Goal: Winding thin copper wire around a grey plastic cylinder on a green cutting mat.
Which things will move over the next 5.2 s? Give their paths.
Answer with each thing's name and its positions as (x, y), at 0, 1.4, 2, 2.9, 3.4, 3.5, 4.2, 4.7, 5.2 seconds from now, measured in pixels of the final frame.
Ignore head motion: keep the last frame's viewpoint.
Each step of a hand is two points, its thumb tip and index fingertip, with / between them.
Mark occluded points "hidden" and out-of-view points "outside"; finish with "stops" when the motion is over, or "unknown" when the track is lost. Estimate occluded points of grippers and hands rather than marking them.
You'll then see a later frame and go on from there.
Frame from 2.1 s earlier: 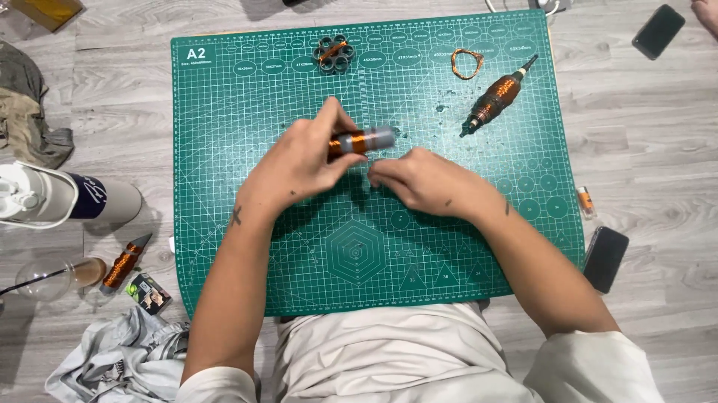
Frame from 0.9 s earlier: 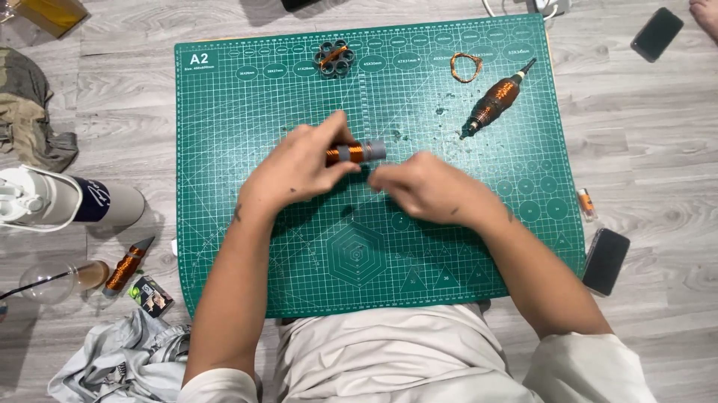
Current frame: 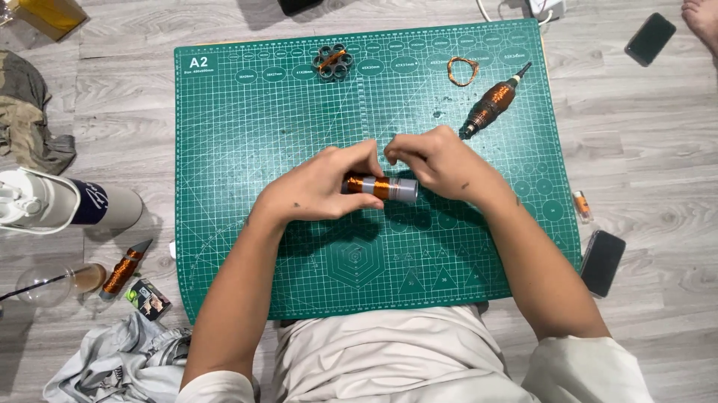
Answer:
grey plastic cylinder with copper windings: (378, 187) (353, 148) (368, 171) (343, 119) (360, 125) (360, 125) (357, 124) (362, 128) (361, 128)
left hand: (376, 203)/(376, 180) (360, 164)/(351, 139) (373, 186)/(378, 159) (341, 108)/(364, 101) (363, 119)/(380, 110) (363, 122)/(383, 113) (352, 115)/(379, 108) (359, 122)/(383, 110) (358, 121)/(381, 113)
right hand: (398, 148)/(391, 162) (383, 176)/(379, 188) (391, 159)/(384, 173) (390, 139)/(383, 114) (393, 133)/(394, 132) (393, 132)/(394, 131) (407, 121)/(405, 127) (419, 109)/(420, 119) (408, 116)/(415, 103)

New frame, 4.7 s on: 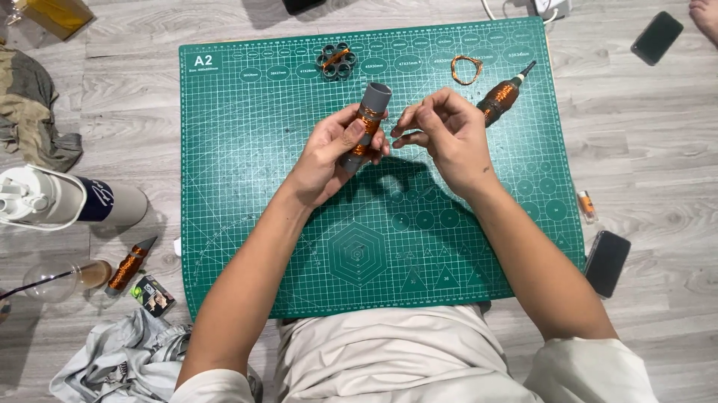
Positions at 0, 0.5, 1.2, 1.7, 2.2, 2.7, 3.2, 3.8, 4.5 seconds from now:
grey plastic cylinder with copper windings: (365, 127) (363, 127) (369, 130) (372, 132) (383, 142) (359, 129) (364, 131) (364, 131) (373, 137)
left hand: (362, 121)/(386, 108) (360, 119)/(383, 111) (362, 119)/(389, 111) (366, 120)/(392, 115) (382, 140)/(396, 138) (353, 121)/(380, 111) (365, 130)/(384, 116) (362, 126)/(383, 116) (369, 132)/(391, 131)
right hand: (422, 107)/(423, 117) (410, 114)/(418, 101) (396, 130)/(394, 121) (406, 125)/(401, 129) (416, 126)/(410, 136) (407, 129)/(410, 114) (422, 118)/(419, 112) (401, 145)/(398, 132) (409, 123)/(405, 140)

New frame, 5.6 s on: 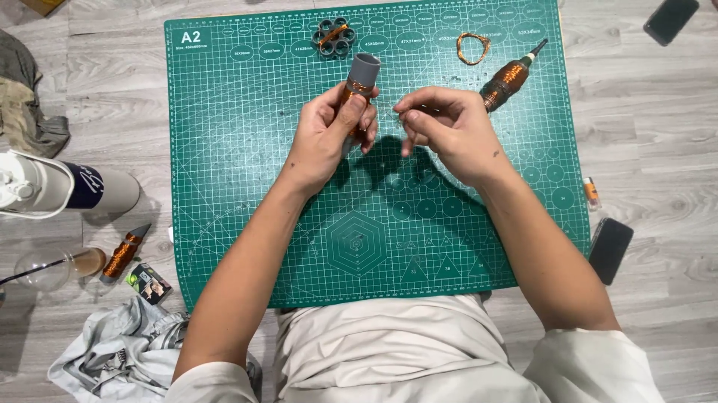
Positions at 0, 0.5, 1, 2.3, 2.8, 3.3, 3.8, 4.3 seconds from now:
grey plastic cylinder with copper windings: (356, 98) (353, 98) (360, 99) (366, 105) (363, 104) (368, 107) (359, 101) (360, 102)
left hand: (360, 96)/(380, 94) (360, 96)/(378, 94) (367, 98)/(379, 100) (374, 104)/(386, 103) (370, 100)/(384, 104) (374, 107)/(388, 107) (366, 99)/(380, 103) (367, 100)/(376, 104)
right hand: (408, 116)/(395, 108) (413, 106)/(404, 109) (391, 122)/(380, 120) (415, 112)/(403, 109) (405, 108)/(401, 111) (410, 101)/(398, 111) (417, 109)/(405, 103) (403, 127)/(429, 152)

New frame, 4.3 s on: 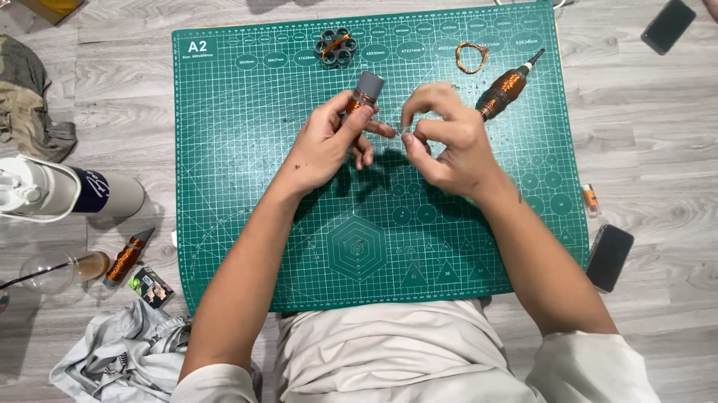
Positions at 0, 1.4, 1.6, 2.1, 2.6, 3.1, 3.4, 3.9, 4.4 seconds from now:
grey plastic cylinder with copper windings: (360, 107) (333, 103) (352, 120) (353, 121) (325, 101) (347, 165) (347, 170) (348, 185) (345, 182)
left hand: (367, 106)/(376, 109) (339, 113)/(340, 97) (366, 125)/(365, 116) (363, 130)/(368, 110) (334, 109)/(317, 82) (351, 180)/(343, 152) (351, 187)/(339, 156) (343, 199)/(340, 173) (345, 198)/(340, 172)
right hand: (401, 131)/(427, 156) (402, 129)/(387, 67) (373, 134)/(355, 79) (371, 136)/(363, 89) (378, 134)/(354, 123) (386, 139)/(371, 150) (385, 188)/(369, 193) (389, 200)/(376, 204) (386, 194)/(367, 195)

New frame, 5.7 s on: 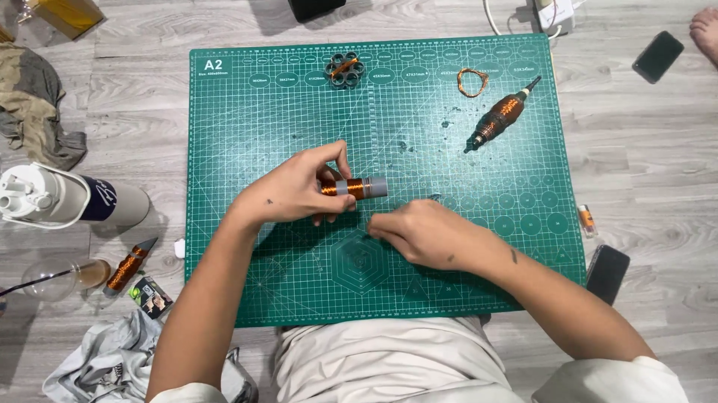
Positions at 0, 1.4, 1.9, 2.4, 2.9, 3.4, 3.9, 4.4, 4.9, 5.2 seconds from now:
grey plastic cylinder with copper windings: (352, 188) (376, 215) (373, 212) (369, 203) (357, 196) (357, 203) (354, 206) (354, 202) (357, 204) (370, 230)
left hand: (347, 202)/(345, 182) (371, 232)/(365, 204) (372, 228)/(364, 201) (365, 219)/(356, 192) (361, 213)/(345, 186) (358, 218)/(349, 192) (352, 220)/(352, 196) (356, 215)/(354, 193) (360, 219)/(357, 197) (367, 244)/(375, 216)
right hand: (387, 226)/(370, 229) (392, 184)/(372, 184) (401, 209)/(375, 201) (401, 215)/(386, 213) (391, 230)/(373, 235) (390, 242)/(372, 247) (393, 235)/(375, 240) (393, 243)/(372, 247) (394, 240)/(376, 248) (397, 190)/(374, 190)

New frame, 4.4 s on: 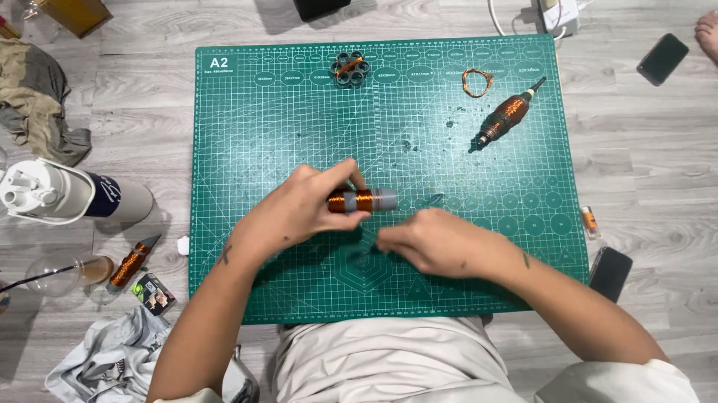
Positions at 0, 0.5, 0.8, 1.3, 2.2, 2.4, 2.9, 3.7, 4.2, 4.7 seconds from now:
grey plastic cylinder with copper windings: (360, 200) (362, 203) (375, 229) (378, 232) (375, 213) (378, 208) (364, 157) (371, 156) (381, 171) (372, 144)
black spindle spool of copper wire: (504, 118) (504, 118) (504, 118) (504, 118) (504, 118) (504, 118) (504, 118) (504, 118) (504, 118) (473, 141)
left hand: (362, 214)/(360, 191) (365, 218)/(363, 196) (372, 243)/(381, 215) (373, 249)/(387, 218) (372, 229)/(382, 205) (378, 224)/(382, 199) (370, 171)/(368, 150) (373, 168)/(368, 147) (385, 186)/(394, 151) (378, 157)/(385, 132)
right hand: (397, 243)/(377, 246) (399, 240)/(381, 247) (403, 189)/(379, 189) (405, 194)/(380, 189) (406, 189)/(388, 193) (413, 197)/(389, 200) (404, 181)/(390, 186) (403, 182)/(384, 181) (417, 157)/(392, 157) (477, 161)/(473, 114)

